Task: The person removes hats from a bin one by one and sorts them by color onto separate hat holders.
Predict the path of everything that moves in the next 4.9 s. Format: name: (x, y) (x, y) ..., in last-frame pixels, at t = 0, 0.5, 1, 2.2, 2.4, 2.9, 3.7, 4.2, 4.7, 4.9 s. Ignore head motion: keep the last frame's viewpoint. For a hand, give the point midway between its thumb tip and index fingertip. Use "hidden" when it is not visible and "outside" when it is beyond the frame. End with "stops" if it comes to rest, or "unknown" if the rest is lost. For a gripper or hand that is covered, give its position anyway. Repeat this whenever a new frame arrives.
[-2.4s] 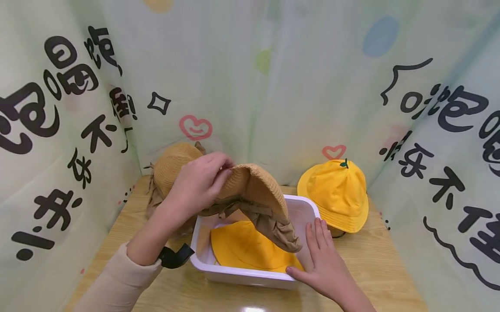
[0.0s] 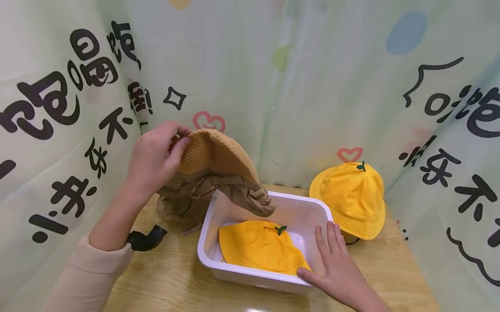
tan straw hat with brown fabric brim: (215, 166) (209, 170) (212, 172) (223, 169) (226, 165) (229, 167) (230, 165) (219, 158) (202, 153) (196, 152)
left hand: (197, 138) (195, 136) (203, 134) (219, 135) (227, 149) (242, 162) (238, 161) (208, 142) (182, 131) (176, 127)
right hand: (314, 245) (305, 233) (257, 172) (249, 159) (253, 154) (251, 156) (249, 156) (254, 144) (247, 142) (242, 143)

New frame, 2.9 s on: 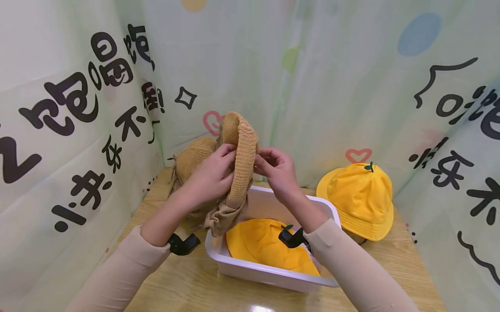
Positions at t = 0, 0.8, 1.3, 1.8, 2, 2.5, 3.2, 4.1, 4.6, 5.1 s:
tan straw hat with brown fabric brim: (237, 165) (238, 163) (228, 156) (212, 151) (206, 150) (194, 151) (198, 156) (201, 164) (204, 162) (204, 159)
left hand: (250, 160) (246, 159) (218, 141) (193, 129) (188, 126) (177, 127) (180, 135) (186, 146) (210, 150) (217, 154)
right hand: (259, 155) (257, 155) (262, 143) (256, 141) (250, 142) (239, 148) (237, 153) (235, 164) (232, 155) (226, 150)

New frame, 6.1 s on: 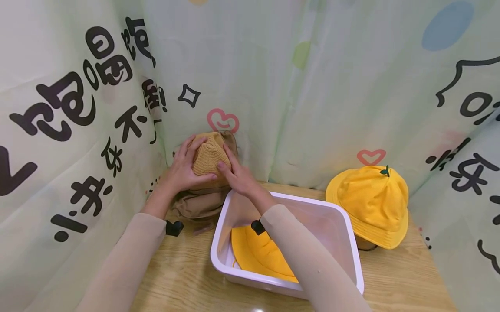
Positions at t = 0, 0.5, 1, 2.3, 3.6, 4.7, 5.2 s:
tan straw hat with brown fabric brim: (208, 162) (208, 166) (206, 165) (204, 168) (205, 166) (206, 173) (206, 173)
left hand: (218, 159) (214, 161) (214, 161) (212, 167) (213, 163) (228, 182) (250, 229)
right hand: (229, 153) (230, 160) (227, 155) (216, 166) (221, 162) (257, 185) (273, 211)

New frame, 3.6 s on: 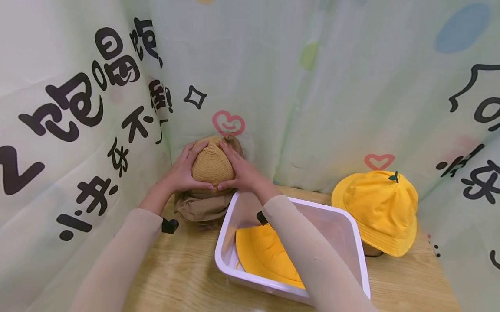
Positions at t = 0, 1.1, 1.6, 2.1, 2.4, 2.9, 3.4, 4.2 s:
yellow bucket hat with green sprout: (273, 257) (273, 257) (273, 257) (273, 257) (273, 257) (284, 261) stops
left hand: (218, 165) (233, 185) (255, 233) (267, 251) (266, 250) (262, 244) stops
right hand: (227, 163) (263, 188) (278, 215) (284, 231) (286, 237) (286, 240) (292, 242) (292, 236)

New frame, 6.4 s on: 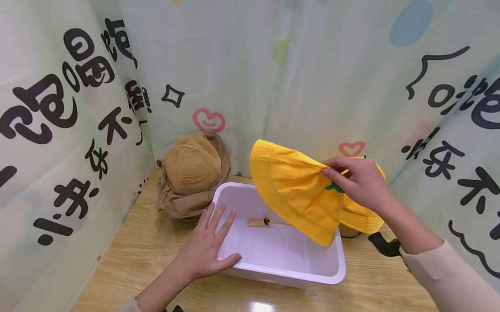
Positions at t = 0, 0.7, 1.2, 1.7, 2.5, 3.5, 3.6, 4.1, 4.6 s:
yellow bucket hat with green sprout: (303, 190) (334, 181) (359, 185) (382, 190) (431, 192) (425, 175) (416, 175) (408, 166) (376, 179)
right hand: (327, 172) (366, 159) (395, 159) (427, 165) (486, 163) (470, 143) (459, 144) (449, 132) (415, 134)

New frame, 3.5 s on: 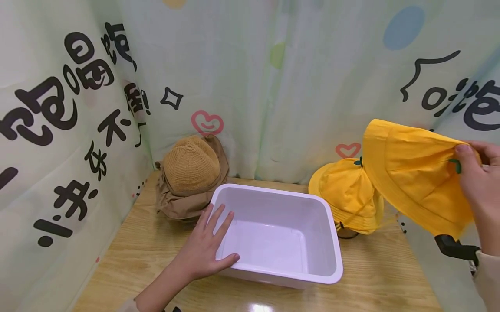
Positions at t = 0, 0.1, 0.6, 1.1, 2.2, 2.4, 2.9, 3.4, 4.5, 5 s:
yellow bucket hat with green sprout: (418, 175) (409, 175) (402, 166) (371, 178) (359, 182) (357, 183) (359, 176) (356, 186) stops
left hand: (243, 231) (243, 232) (243, 231) (243, 232) (243, 232) (243, 232) (243, 231) (251, 228) (354, 176) (357, 175)
right hand: (462, 143) (452, 145) (441, 133) (408, 135) unknown

